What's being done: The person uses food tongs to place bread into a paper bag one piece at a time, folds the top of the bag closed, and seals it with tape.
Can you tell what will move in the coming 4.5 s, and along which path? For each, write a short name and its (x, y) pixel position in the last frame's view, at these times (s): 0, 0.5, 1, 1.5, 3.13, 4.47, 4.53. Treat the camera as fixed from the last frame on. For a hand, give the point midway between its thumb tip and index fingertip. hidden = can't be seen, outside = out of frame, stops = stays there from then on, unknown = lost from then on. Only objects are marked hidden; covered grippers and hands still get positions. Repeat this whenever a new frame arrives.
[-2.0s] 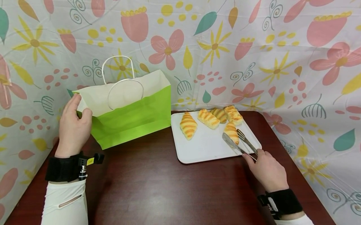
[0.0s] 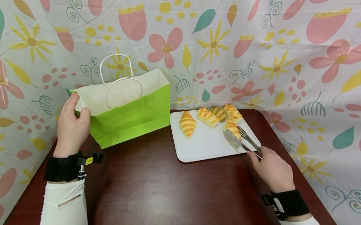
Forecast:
metal food tongs: (245, 143) (245, 139) (242, 133) (238, 126) (215, 89) (176, 77) hidden
striped croissant: (232, 130) (231, 127) (228, 121) (222, 113) (194, 80) (153, 76) hidden
right hand: (259, 156) (260, 151) (258, 143) (254, 134) (233, 98) (197, 83) unknown

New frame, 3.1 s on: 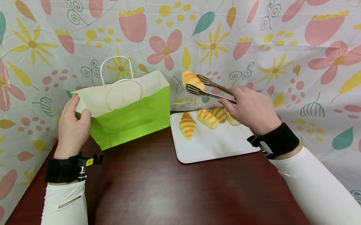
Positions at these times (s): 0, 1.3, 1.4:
metal food tongs: (214, 91) (176, 79) hidden
striped croissant: (193, 82) (153, 77) hidden
right hand: (233, 100) (197, 85) unknown

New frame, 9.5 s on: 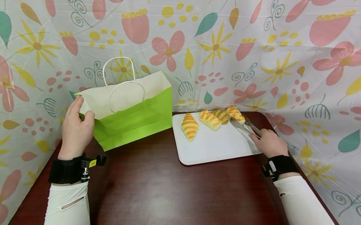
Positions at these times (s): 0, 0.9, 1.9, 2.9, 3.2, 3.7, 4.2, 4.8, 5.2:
metal food tongs: (248, 128) (247, 128) (250, 127) (252, 123) (251, 121) (248, 116) (245, 111) (238, 104) (232, 98)
rectangular golden pastry: (236, 116) (235, 115) (236, 115) (237, 110) (234, 107) (231, 102) (226, 97) (218, 89) (211, 83)
right hand: (261, 136) (260, 137) (263, 137) (265, 133) (263, 132) (261, 126) (260, 123) (254, 114) (247, 104)

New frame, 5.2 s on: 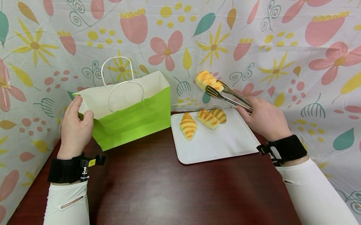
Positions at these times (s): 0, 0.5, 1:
metal food tongs: (230, 97) (220, 92) (208, 86)
rectangular golden pastry: (209, 83) (197, 78) (182, 74)
right hand: (244, 103) (235, 99) (226, 96)

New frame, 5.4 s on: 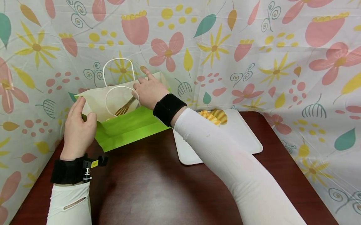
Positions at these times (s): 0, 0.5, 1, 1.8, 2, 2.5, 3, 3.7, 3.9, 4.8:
metal food tongs: (129, 104) (129, 104) (129, 104) (140, 93) (146, 90) (165, 82) (188, 81) (217, 99) (223, 104) (240, 119)
right hand: (145, 102) (146, 103) (146, 103) (156, 89) (162, 86) (181, 79) (206, 85) (234, 105) (239, 112) (252, 126)

